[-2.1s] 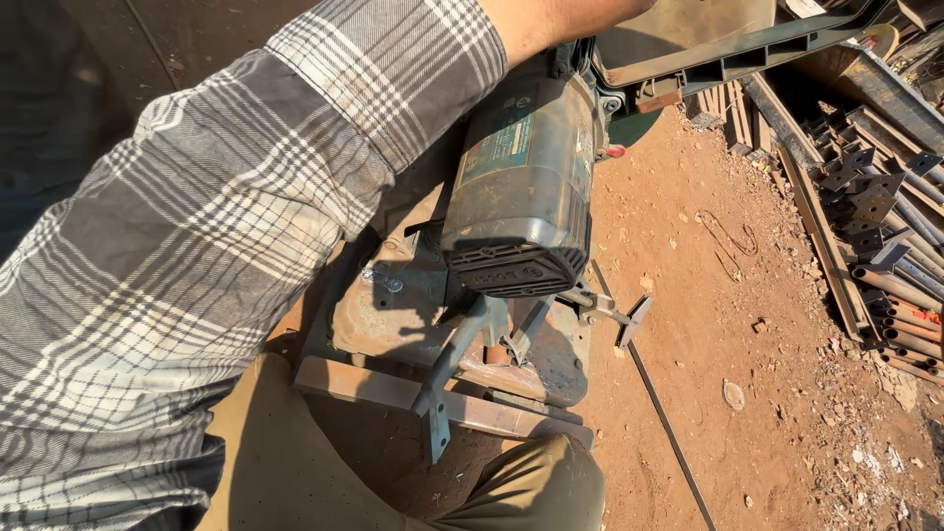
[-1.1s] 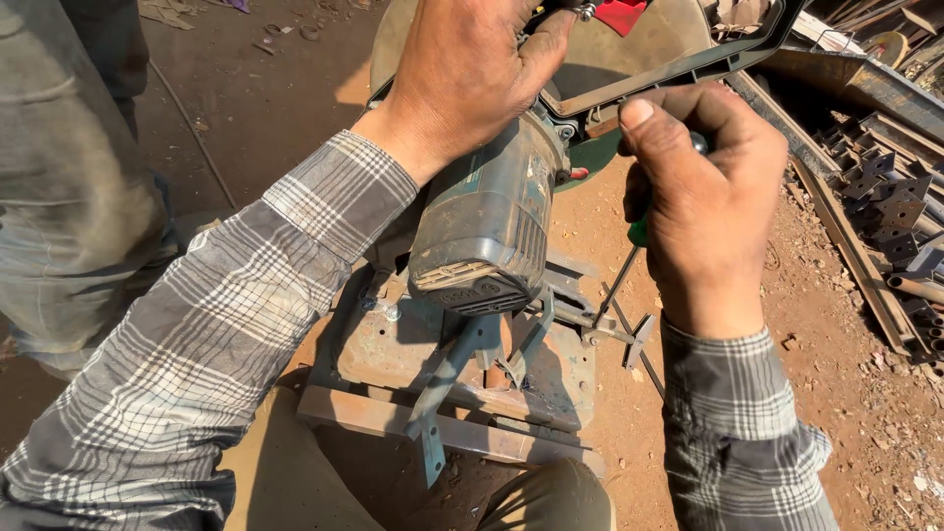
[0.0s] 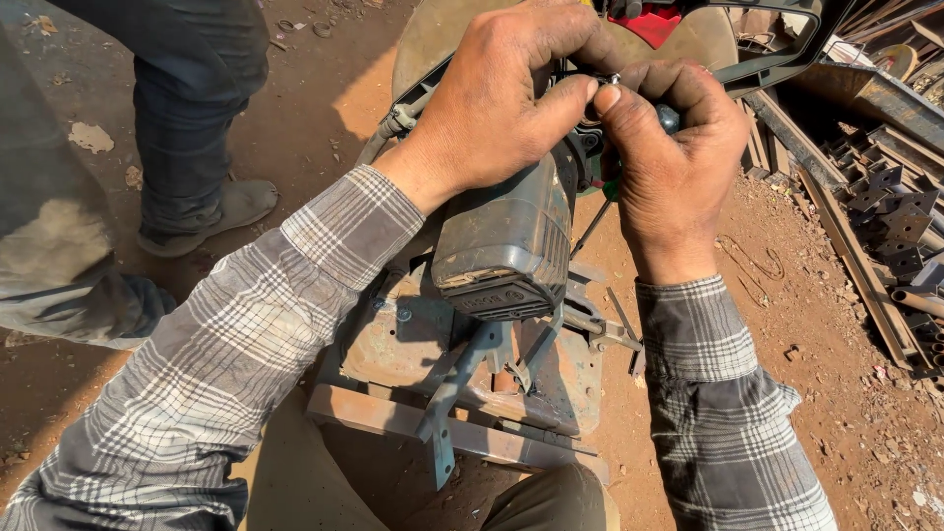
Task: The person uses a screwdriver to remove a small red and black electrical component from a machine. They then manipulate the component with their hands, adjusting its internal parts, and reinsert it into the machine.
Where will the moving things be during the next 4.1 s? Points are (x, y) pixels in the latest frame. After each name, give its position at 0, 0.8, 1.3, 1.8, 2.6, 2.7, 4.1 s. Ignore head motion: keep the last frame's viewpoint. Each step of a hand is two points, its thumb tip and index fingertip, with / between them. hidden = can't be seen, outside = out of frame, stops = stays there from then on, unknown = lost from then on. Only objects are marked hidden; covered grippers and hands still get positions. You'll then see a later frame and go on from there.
green-handled screwdriver: (614, 196) (601, 218) hidden hidden (839, 497) (875, 513) (800, 76)
left hand: (583, 77)/(608, 62) (585, 72)/(587, 53) (503, 504)/(494, 493) (567, 350)/(566, 351) (744, 465)/(759, 426) (680, 474)/(697, 455) outside
right hand: (611, 97)/(616, 99) (590, 98)/(597, 115) (626, 383)/(626, 371) (571, 370)/(573, 354) (857, 356)/(865, 338) (943, 364)/outside (846, 180)/(877, 150)

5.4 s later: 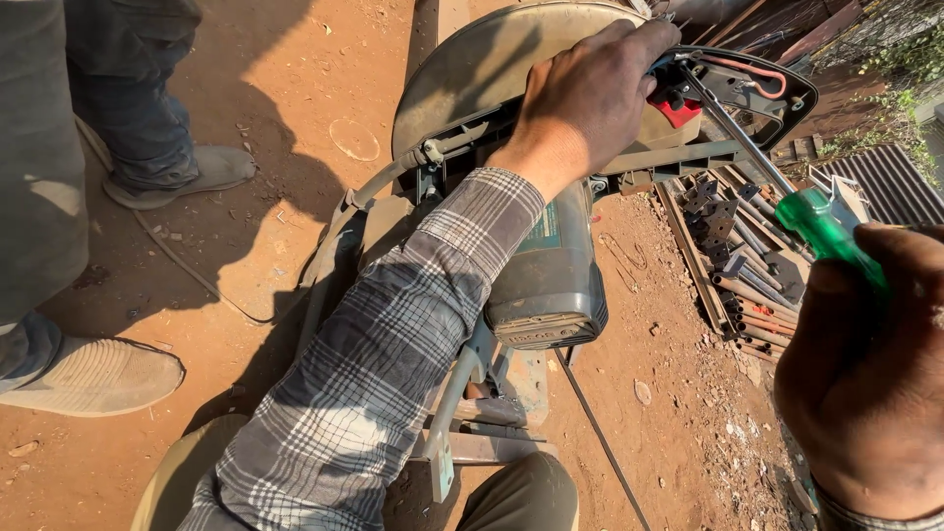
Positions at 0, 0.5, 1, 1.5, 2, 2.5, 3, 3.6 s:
green-handled screwdriver: (792, 199) (728, 166) (731, 172) (730, 179) (804, 324) (828, 204) (818, 195) (748, 189)
left hand: (646, 78)/(667, 35) (701, 224)/(756, 177) (755, 233)/(796, 207) (756, 235)/(801, 203) (674, 109)/(712, 81) (635, 68)/(651, 32) (632, 62)/(644, 29) (631, 69)/(674, 20)
right hand: (810, 287)/(858, 248) (742, 268)/(744, 284) (767, 285)/(784, 266) (766, 287)/(774, 273) (842, 372)/(840, 366) (846, 332)/(830, 320) (845, 322)/(828, 317) (786, 314)/(787, 302)

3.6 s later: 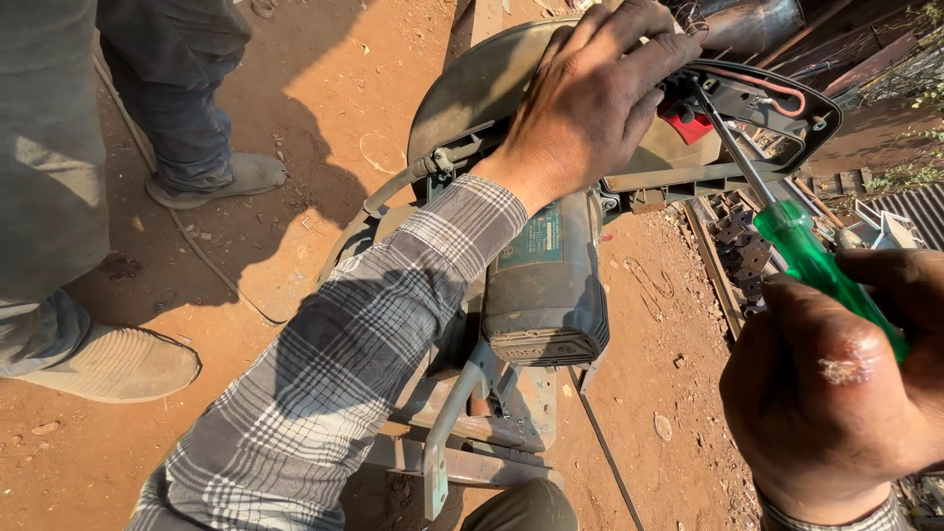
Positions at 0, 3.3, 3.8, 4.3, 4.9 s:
green-handled screwdriver: (773, 209) (522, 453) (527, 455) (537, 454) (573, 449)
right hand: (812, 343)/(814, 330) (555, 426)/(555, 422) (559, 414)/(556, 415) (581, 432)/(581, 429) (605, 439)/(610, 432)

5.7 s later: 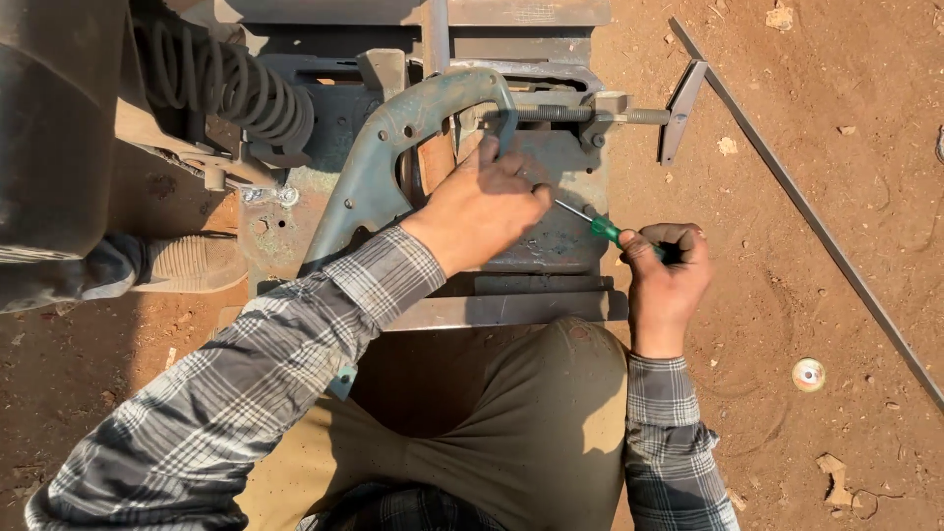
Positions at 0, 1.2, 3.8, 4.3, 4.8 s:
green-handled screwdriver: (594, 223) (506, 276) stops
right hand: (625, 237)/(641, 237) outside unknown

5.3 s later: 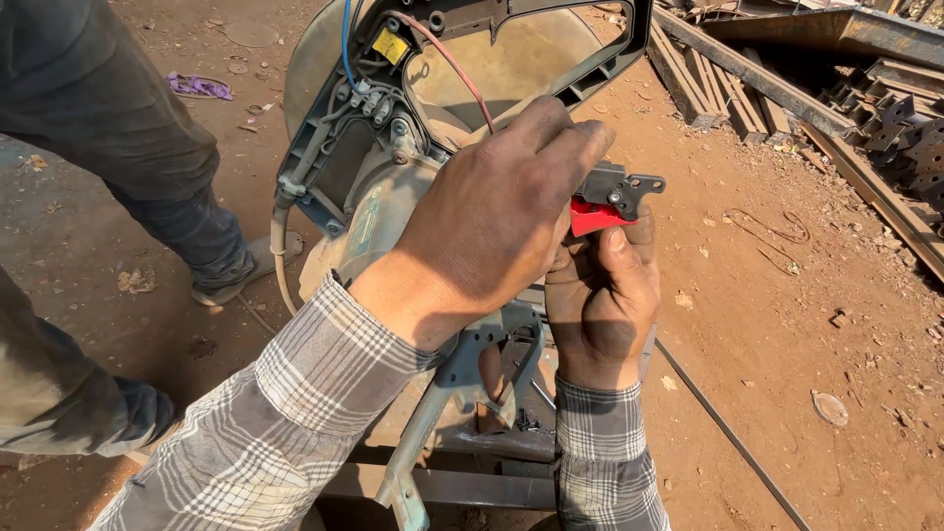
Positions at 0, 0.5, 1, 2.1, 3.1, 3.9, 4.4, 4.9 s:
red and black trigger switch: (608, 196) (606, 194) (613, 204) (510, 179) (507, 215) (513, 226) (534, 203) (548, 216)
left hand: (559, 192)/(599, 123) (563, 207)/(587, 137) (598, 196)/(592, 152) (475, 204)/(481, 173) (478, 244)/(502, 187) (485, 242)/(507, 193) (487, 203)/(510, 175) (500, 230)/(513, 217)
right hand: (620, 230)/(613, 186) (614, 230)/(622, 182) (606, 240)/(631, 190) (523, 230)/(527, 216) (503, 236)/(522, 168) (496, 261)/(532, 179) (515, 264)/(558, 156) (481, 266)/(549, 143)

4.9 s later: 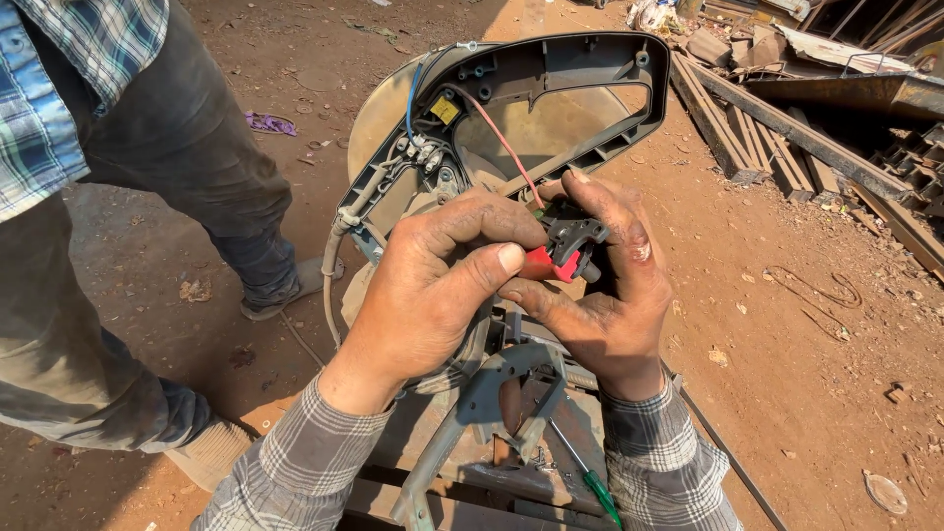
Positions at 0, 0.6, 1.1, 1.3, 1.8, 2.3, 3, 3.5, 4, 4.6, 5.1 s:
red and black trigger switch: (565, 248) (551, 271) (535, 276) (528, 283) (441, 303) (421, 297) (445, 357) (452, 365) (460, 331) (468, 293) (369, 302)
left hand: (521, 257)/(534, 247) (510, 261)/(536, 232) (498, 283)/(545, 222) (482, 277)/(526, 206) (338, 223)/(458, 239) (307, 233)/(437, 263) (366, 300)/(468, 321) (388, 315)/(474, 323) (432, 336)/(486, 324) (395, 289)/(453, 279) (326, 312)/(356, 281)
right hand: (503, 288)/(569, 185) (505, 274)/(556, 201) (502, 273)/(565, 208) (486, 290)/(554, 234) (424, 348)/(465, 238) (445, 320)/(484, 264) (485, 382)/(508, 331) (491, 376)/(518, 330) (497, 371)/(538, 312) (484, 305)/(497, 259) (387, 320)/(380, 273)

